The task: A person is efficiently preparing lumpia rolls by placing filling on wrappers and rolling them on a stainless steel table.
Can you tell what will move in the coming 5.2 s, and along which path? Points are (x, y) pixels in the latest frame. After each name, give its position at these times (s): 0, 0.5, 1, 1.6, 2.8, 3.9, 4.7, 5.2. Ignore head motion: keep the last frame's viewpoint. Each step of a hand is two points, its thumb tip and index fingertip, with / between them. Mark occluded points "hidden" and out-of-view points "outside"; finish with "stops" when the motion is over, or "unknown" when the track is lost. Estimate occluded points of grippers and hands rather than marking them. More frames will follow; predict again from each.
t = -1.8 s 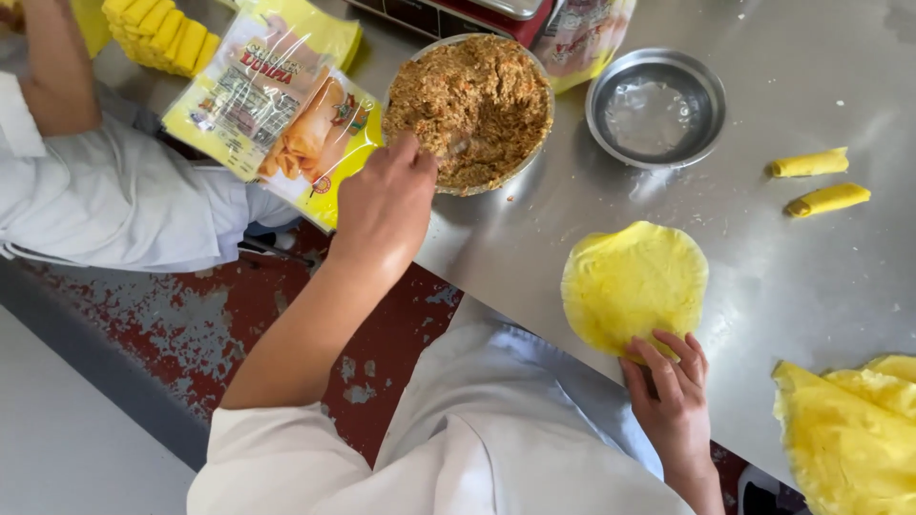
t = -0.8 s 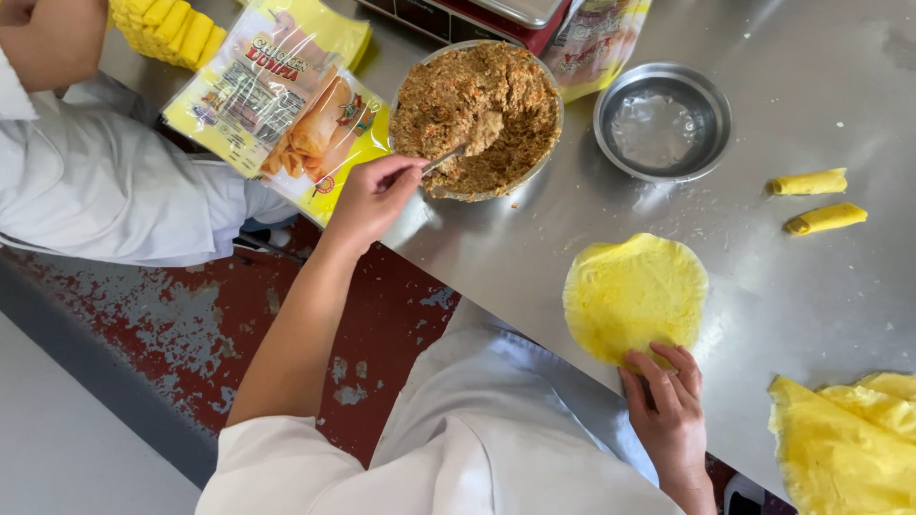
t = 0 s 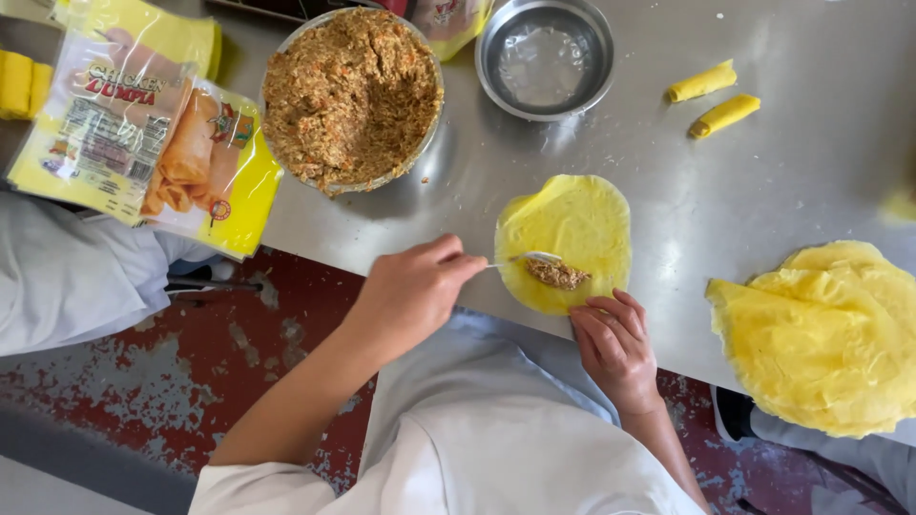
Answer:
metal fork: (504, 262) (485, 275) (310, 214) (333, 194) stops
yellow lumpia wrapper: (564, 243) (564, 243) (565, 217) (568, 216) (583, 252) (580, 256) (591, 247) (590, 235)
left hand: (461, 270)/(477, 273) (455, 281)/(469, 273) (412, 193)/(415, 180) (503, 244)/(520, 227) (504, 240)/(481, 179) (592, 229)/(614, 186) (566, 266)/(577, 260) (563, 251)/(575, 241)
right hand: (576, 318)/(576, 316) (578, 319)/(575, 318) (600, 249)/(586, 242) (590, 262)/(570, 247) (578, 304)/(583, 284) (557, 314)/(593, 263) (605, 285)/(615, 262) (616, 262)/(607, 250)

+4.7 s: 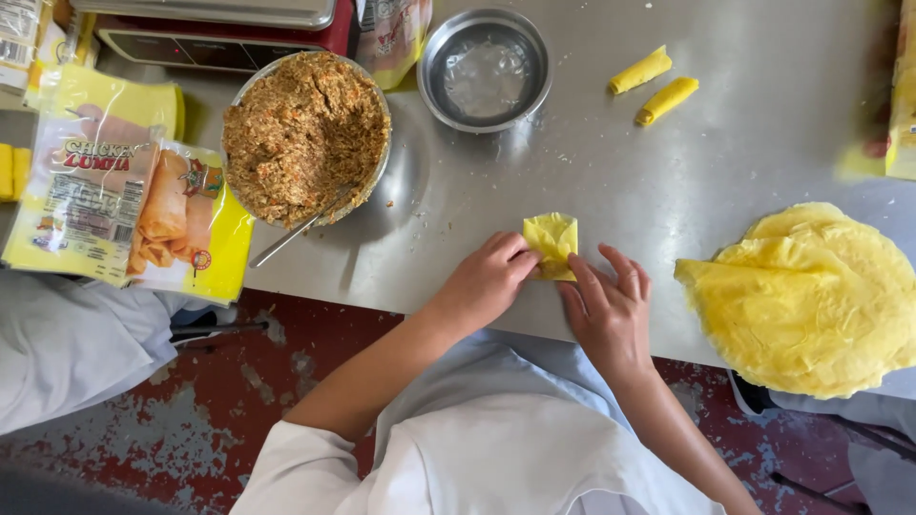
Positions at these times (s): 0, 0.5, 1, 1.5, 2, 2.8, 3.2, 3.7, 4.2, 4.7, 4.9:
metal fork: (293, 235) (293, 235) (293, 235) (293, 235) (293, 235) (293, 235) (293, 235) (293, 235) (293, 235) (293, 235) (317, 220)
yellow lumpia wrapper: (551, 246) (548, 234) (545, 220) (548, 233) (644, 82) (655, 83) stops
yellow lumpia wrapper: (763, 300) (763, 300) (763, 300) (763, 300) (763, 300) (787, 298) (611, 353) (542, 237) (536, 256) (534, 248) (519, 259)
left hand: (526, 268)/(535, 261) (521, 254)/(530, 243) (526, 231)/(525, 218) (530, 245)/(555, 224) (531, 253)/(543, 240) (550, 251)/(562, 240) (597, 349)/(611, 337) (499, 272)/(522, 260) (498, 309)/(515, 296) (439, 265)/(463, 258) (314, 236)/(298, 236)
right hand: (566, 282)/(570, 258) (574, 257)/(562, 247) (573, 232)/(562, 209) (570, 234)/(574, 192) (657, 49)/(683, 42) (846, 312)/(845, 317) (597, 376)/(606, 307) (613, 269)/(595, 261) (534, 309)/(522, 298) (596, 294)/(582, 292) (577, 312)/(561, 307)

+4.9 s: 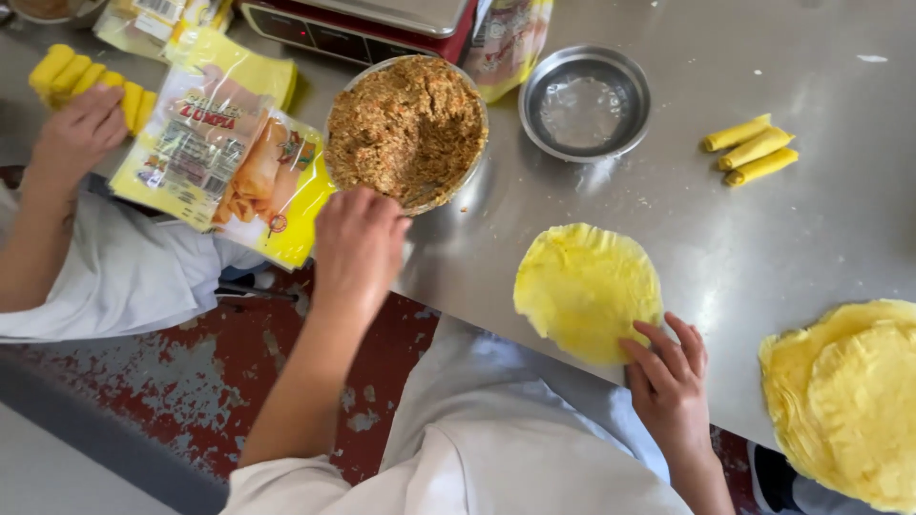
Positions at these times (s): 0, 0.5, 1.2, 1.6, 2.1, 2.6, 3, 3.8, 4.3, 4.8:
metal fork: (406, 210) (399, 153) (474, 236) (425, 202) (387, 211) stops
yellow lumpia wrapper: (588, 292) (588, 292) (588, 292) (589, 277) (600, 265) (600, 262) (618, 272) (609, 303) (610, 312) (612, 291)
left hand: (405, 225)/(390, 221) (381, 186)/(379, 176) (444, 252)/(459, 240) (394, 223)/(416, 213) (563, 299)/(571, 276) (529, 271)/(543, 260) (577, 299)/(595, 287) (613, 206)/(617, 164) (605, 303)/(640, 275) (590, 312)/(603, 308)
right hand: (639, 355)/(624, 347) (606, 359)/(605, 356) (605, 353)/(604, 350) (623, 332)/(626, 331) (581, 301)/(587, 288) (612, 304)/(601, 290) (656, 328)/(661, 321) (590, 359)/(596, 327) (590, 362)/(603, 320) (631, 317)/(628, 309)

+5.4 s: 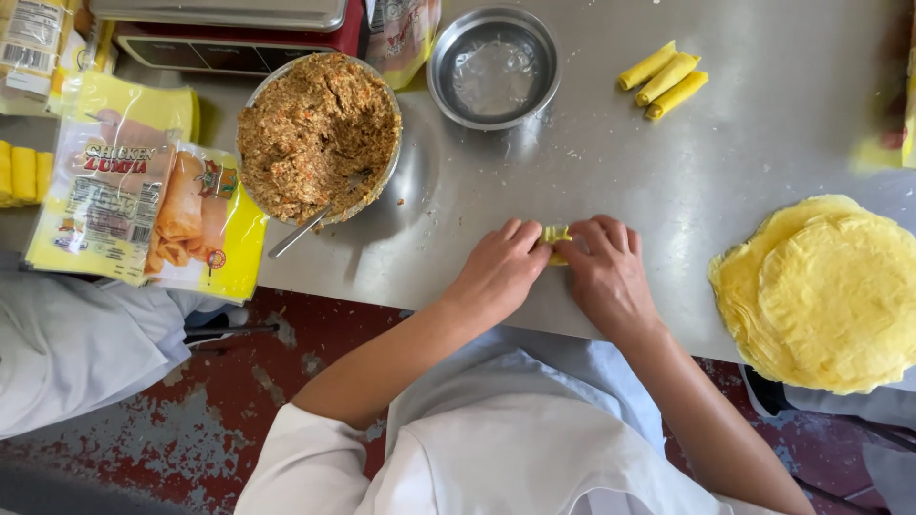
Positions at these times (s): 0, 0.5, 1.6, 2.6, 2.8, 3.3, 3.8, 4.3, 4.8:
yellow lumpia wrapper: (555, 242) (554, 236) (683, 111) stops
yellow lumpia wrapper: (833, 295) (833, 295) (833, 295) (570, 254) (564, 257) (566, 235) (569, 239) (558, 231) (554, 218)
yellow lumpia wrapper: hidden hidden hidden hidden hidden hidden (605, 294) (584, 289) (592, 285)
left hand: (537, 259)/(542, 253) (522, 245)/(531, 238) (516, 247)/(535, 239) (551, 280)/(571, 259) (523, 252)/(521, 209) (596, 296)/(594, 283) (578, 276)/(580, 266) (554, 263)/(565, 258) (571, 240)/(567, 236)
right hand: (576, 254)/(562, 249) (567, 249)/(553, 240) (716, 72)/(772, 60) (655, 296)/(664, 256) (647, 292)/(613, 265) (613, 295)/(632, 270) (622, 285)/(638, 261) (620, 284)/(621, 265) (607, 263)/(605, 272)

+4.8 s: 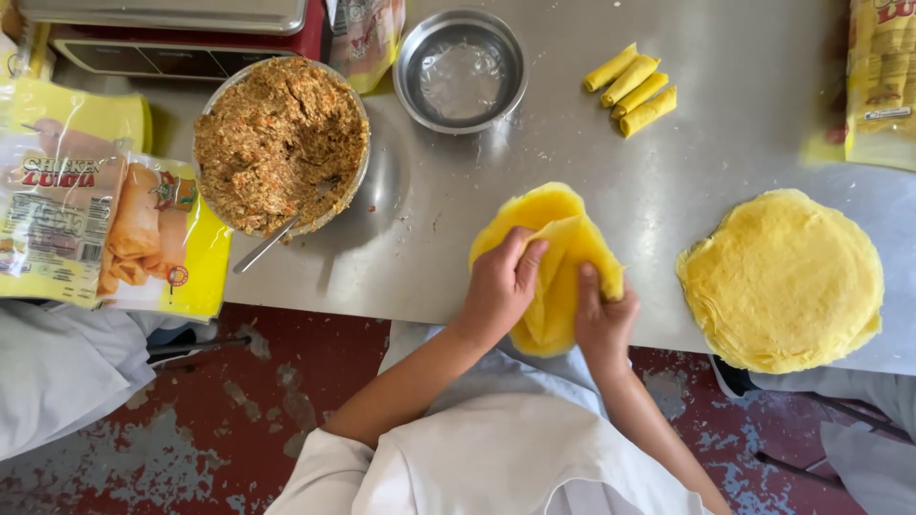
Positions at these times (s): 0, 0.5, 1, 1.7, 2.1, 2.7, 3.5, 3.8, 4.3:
metal fork: (278, 233) (278, 233) (278, 233) (299, 204) (273, 149) (275, 196) (304, 196) (278, 229) (278, 229)
yellow lumpia wrapper: (527, 222) (489, 238) (511, 286) (508, 265) (503, 268) (503, 268) (505, 244) (516, 242) (517, 236)
yellow lumpia wrapper: (567, 286) (765, 276) stops
left hand: (544, 245)/(540, 241) (460, 236)/(467, 232) (486, 238)/(485, 238) (298, 242)/(284, 223) (234, 185)/(243, 162) (240, 221)/(257, 208) (296, 220)/(297, 205) (482, 290)/(492, 282) (442, 291)/(454, 261)
right hand: (580, 265)/(578, 274) (772, 265)/(878, 253) (555, 255)/(561, 228) (457, 281)/(455, 229) (505, 355)/(484, 307) (523, 342)/(513, 318) (516, 267)/(505, 271) (529, 297)/(518, 286) (527, 283)/(511, 266)

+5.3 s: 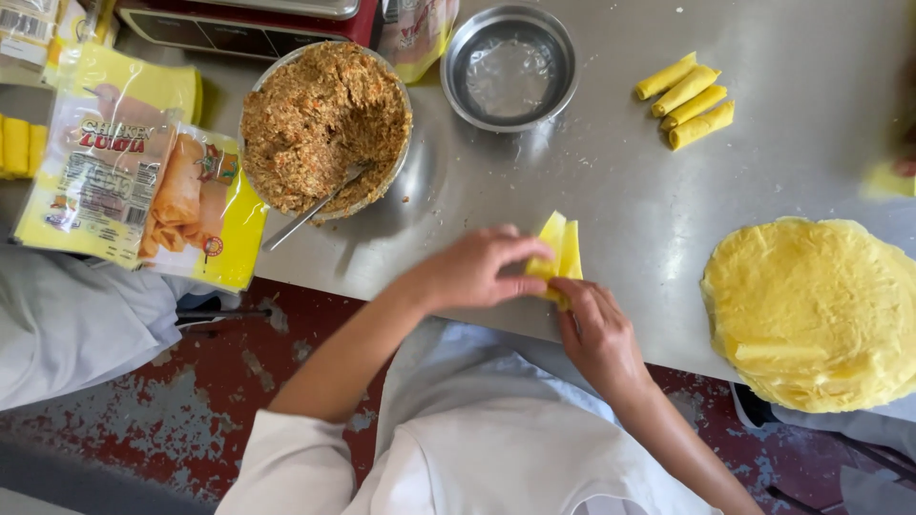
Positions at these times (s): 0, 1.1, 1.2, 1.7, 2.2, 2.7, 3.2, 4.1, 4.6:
yellow lumpia wrapper: (555, 255) (562, 270) (559, 268) (557, 259) (555, 249) (565, 246) (569, 243) (731, 152) (731, 152)
yellow lumpia wrapper: (809, 312) (809, 312) (809, 312) (809, 312) (809, 312) (809, 312) (809, 312) (801, 311) (758, 288)
left hand: (544, 289)/(551, 261) (539, 308)/(559, 261) (529, 315)/(549, 290) (519, 286)/(554, 263) (526, 270)/(535, 260) (526, 247)/(544, 232) (536, 252)/(578, 245) (549, 246)/(566, 242) (620, 319)/(641, 305)
right hand: (563, 303)/(552, 283) (579, 324)/(593, 279) (586, 317)/(588, 282) (577, 296)/(578, 272) (587, 274)/(570, 253) (586, 260)/(580, 221) (595, 251)/(588, 222) (859, 333)/(859, 342) (858, 332)/(846, 328)

